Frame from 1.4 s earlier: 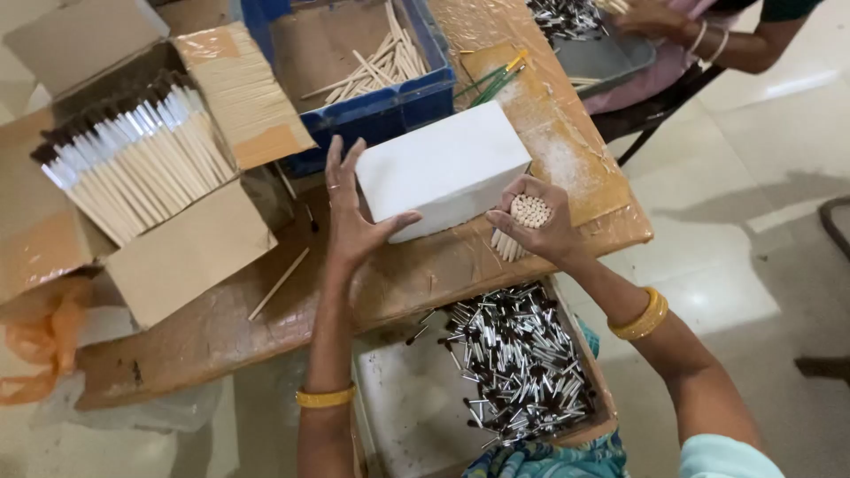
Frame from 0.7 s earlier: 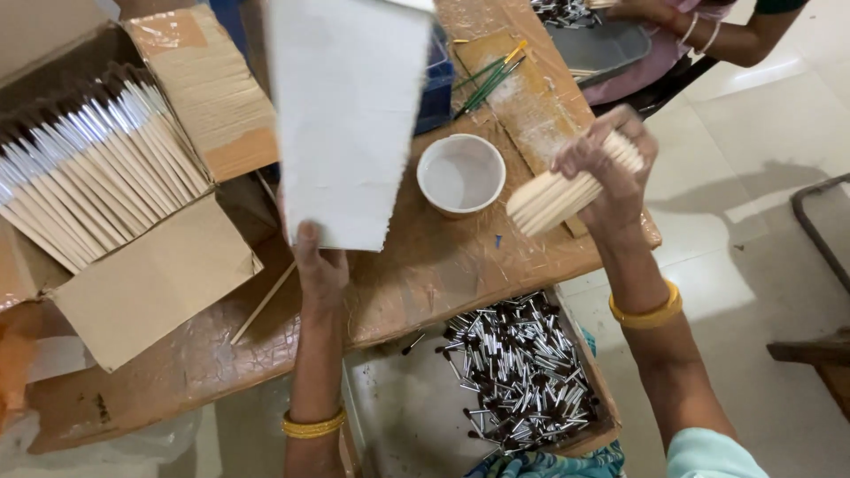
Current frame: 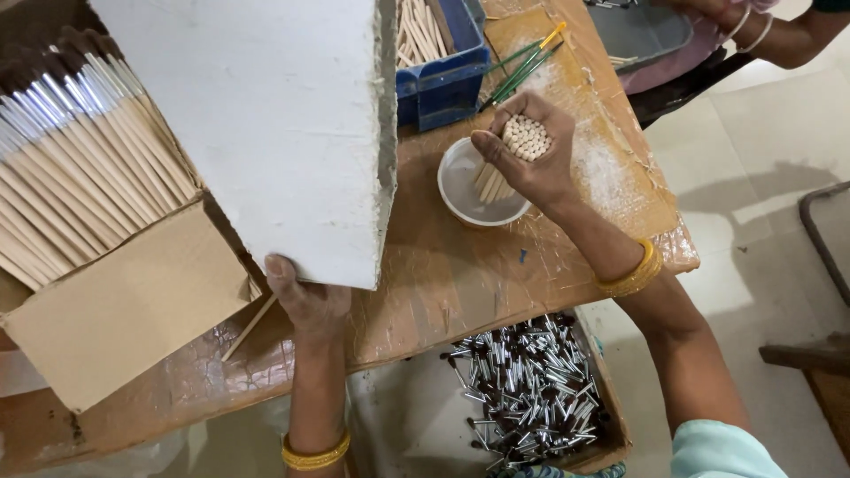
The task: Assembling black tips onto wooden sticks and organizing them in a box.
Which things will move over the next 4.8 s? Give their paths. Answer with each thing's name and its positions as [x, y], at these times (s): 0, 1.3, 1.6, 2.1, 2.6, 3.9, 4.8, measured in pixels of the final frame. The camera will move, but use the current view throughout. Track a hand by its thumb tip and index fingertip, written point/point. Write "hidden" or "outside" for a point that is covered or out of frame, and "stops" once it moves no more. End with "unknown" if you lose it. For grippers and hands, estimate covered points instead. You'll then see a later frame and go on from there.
white cardboard box cover: [272, 133] [455, 131] [481, 166] [432, 172] stops
bundle of wooden sticks: [514, 153] [669, 110] [645, 96] [686, 203] [486, 416] [415, 418] [416, 421]
wooden stick with black tip: hidden hidden hidden hidden hidden [435, 438] [438, 418]
left hand: [331, 260]/[296, 270] [407, 218]/[358, 157] [450, 253]/[422, 173] [438, 241]/[388, 175] [487, 409]/[514, 411] [441, 432]/[430, 400] [430, 427]/[411, 404]
right hand: [476, 135]/[495, 128] [691, 43]/[710, 48] [628, 56]/[648, 55] [674, 168]/[694, 172] outside [455, 351]/[450, 350] [454, 360]/[452, 361]

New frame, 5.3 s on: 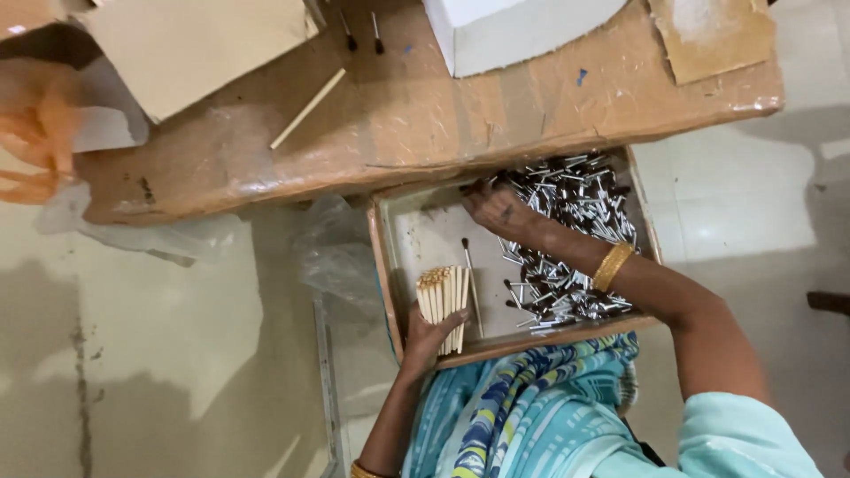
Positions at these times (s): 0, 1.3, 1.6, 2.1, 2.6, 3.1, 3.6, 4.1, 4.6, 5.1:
bundle of wooden sticks: [444, 303] [450, 291] [423, 286] [431, 285] [440, 284] [422, 283] [428, 285] [441, 285] [421, 302] [427, 293]
wooden stick with black tip: hidden [459, 253] [432, 253] [387, 273] stops
wooden stick with black tip: hidden hidden hidden [471, 276] [477, 270] [455, 286] stops
left hand: [465, 317]/[459, 302] [455, 299]/[447, 277] [442, 295]/[432, 277] [459, 299]/[453, 277] [466, 300]/[460, 278] [441, 299]/[435, 287] [457, 297]/[445, 275] [466, 302]/[455, 279] [447, 309]/[440, 298] [457, 305]/[449, 283]
right hand: [483, 202]/[471, 188] [476, 218]/[476, 206] [484, 193]/[467, 179] [486, 233]/[481, 236] [482, 245]/[483, 250] [477, 207]/[476, 209] [476, 220]/[470, 224] [479, 246]/[478, 247] [482, 213]/[466, 202] [478, 245]/[475, 245]

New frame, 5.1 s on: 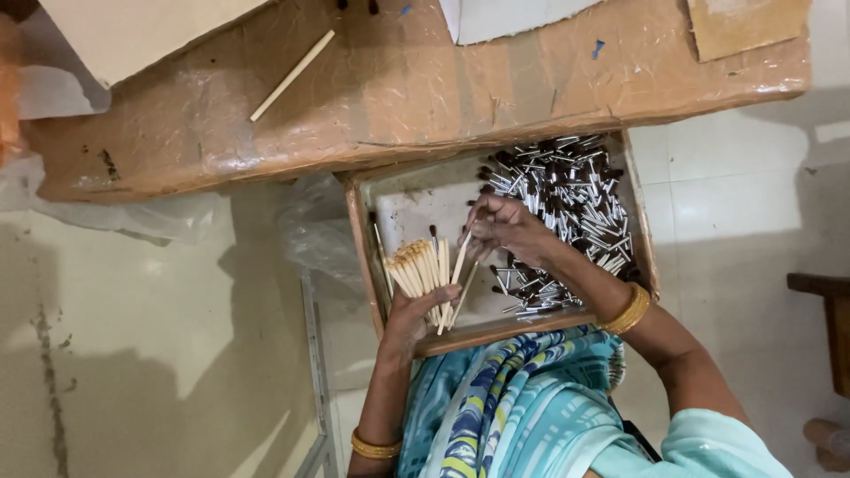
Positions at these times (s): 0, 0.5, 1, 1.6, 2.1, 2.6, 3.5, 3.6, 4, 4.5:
bundle of wooden sticks: [420, 275] [429, 284] [418, 280] [425, 274] [424, 275] [409, 277] [427, 277] [453, 292] [418, 298] [424, 280]
wooden stick with black tip: hidden hidden hidden [463, 269] [447, 246] [387, 262] [387, 262] [387, 262] [387, 262] hidden
left hand: [452, 288]/[443, 265] [449, 296]/[432, 279] [444, 290]/[439, 273] [456, 287]/[446, 261] [438, 283]/[432, 263] [437, 282]/[428, 270] [455, 286]/[443, 269] [460, 298]/[451, 275] [441, 308]/[433, 299] [453, 289]/[447, 273]
right hand: [475, 225]/[471, 225] [498, 210]/[506, 217] [489, 193]/[486, 184] [488, 222]/[483, 224] [484, 204]/[476, 190] [479, 191]/[461, 176] [467, 233]/[467, 240] [466, 235]/[465, 242] [484, 184]/[486, 174] [484, 221]/[480, 225]

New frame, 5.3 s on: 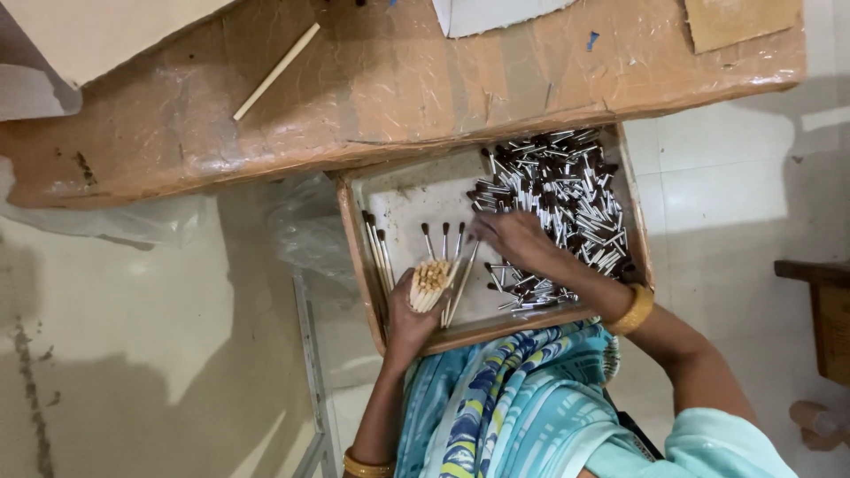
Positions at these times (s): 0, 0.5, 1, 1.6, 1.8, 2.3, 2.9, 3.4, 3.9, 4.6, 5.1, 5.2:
bundle of wooden sticks: [430, 284] [428, 279] [409, 272] [425, 268] [445, 276] [408, 287] [440, 285] [408, 289] [413, 277] [434, 277] [410, 289] [408, 289]
wooden stick with black tip: hidden hidden hidden [456, 268] [467, 251] hidden hidden hidden hidden hidden hidden hidden
wooden stick with black tip: hidden hidden hidden hidden hidden [439, 273] [468, 260] [456, 279] hidden hidden hidden hidden
wooden stick with black tip: hidden hidden hidden hidden hidden hidden hidden hidden [448, 268] [457, 245] [440, 265] [440, 265]
left hand: [452, 291]/[439, 270] [445, 290]/[438, 271] [432, 282]/[424, 266] [454, 275]/[451, 265] [463, 280]/[452, 263] [438, 293]/[435, 287] [456, 285]/[442, 272] [437, 301]/[429, 298] [440, 280]/[439, 269] [454, 276]/[446, 263] [431, 304]/[423, 292] [431, 303]/[425, 294]
right hand: [471, 229]/[473, 237] [494, 184]/[481, 166] [481, 190]/[471, 176] [482, 220]/[480, 223] [474, 227]/[474, 231] [461, 220]/[461, 206] [473, 236]/[476, 242] [496, 219]/[479, 202] [479, 215]/[472, 217] [467, 243]/[465, 242] [478, 200]/[493, 192] [504, 196]/[494, 185]

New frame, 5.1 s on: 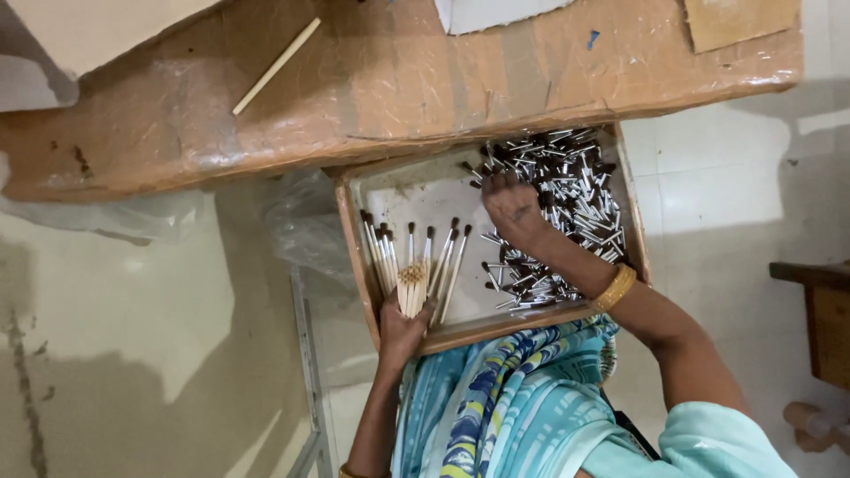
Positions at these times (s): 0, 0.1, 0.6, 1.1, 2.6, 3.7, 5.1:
bundle of wooden sticks: [412, 288] [409, 289] [415, 274] [421, 272] [420, 276] [417, 279] [412, 279]
wooden stick with black tip: hidden hidden [443, 277] [455, 262] hidden hidden hidden
wooden stick with black tip: hidden hidden hidden hidden hidden [449, 272] [439, 238]
left hand: [432, 304]/[425, 291] [433, 302]/[426, 293] [441, 277]/[439, 265] [453, 275]/[446, 264] [446, 279]/[441, 272] [445, 280]/[442, 269] [437, 276]/[425, 268]
right hand: [480, 199]/[494, 192] [505, 196]/[496, 185] [479, 213]/[478, 206] [480, 215]/[479, 212] [501, 182]/[474, 163] [475, 216]/[470, 218] [477, 230]/[471, 227]

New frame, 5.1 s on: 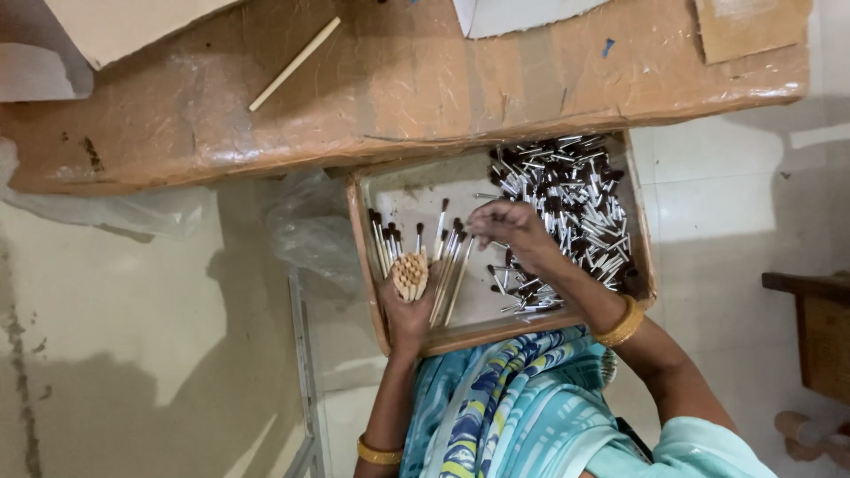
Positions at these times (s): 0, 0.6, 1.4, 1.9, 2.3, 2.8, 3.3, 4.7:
bundle of wooden sticks: [410, 276] [411, 294] [406, 288] [443, 285] [409, 273] [421, 272] [430, 277] [425, 267]
wooden stick with black tip: hidden hidden hidden hidden hidden [447, 266] [464, 249] hidden
left hand: [435, 273]/[423, 265] [440, 298]/[433, 287] [428, 295]/[421, 284] [441, 301]/[435, 278] [435, 275]/[427, 263] [444, 271]/[446, 263] [454, 280]/[449, 270] [450, 269]/[451, 260]
right hand: [476, 228]/[470, 225] [442, 141]/[415, 115] [417, 154]/[409, 118] [587, 165]/[596, 162] [494, 199]/[468, 176] [479, 201]/[472, 204] [474, 220]/[472, 228] [477, 217]/[473, 223]

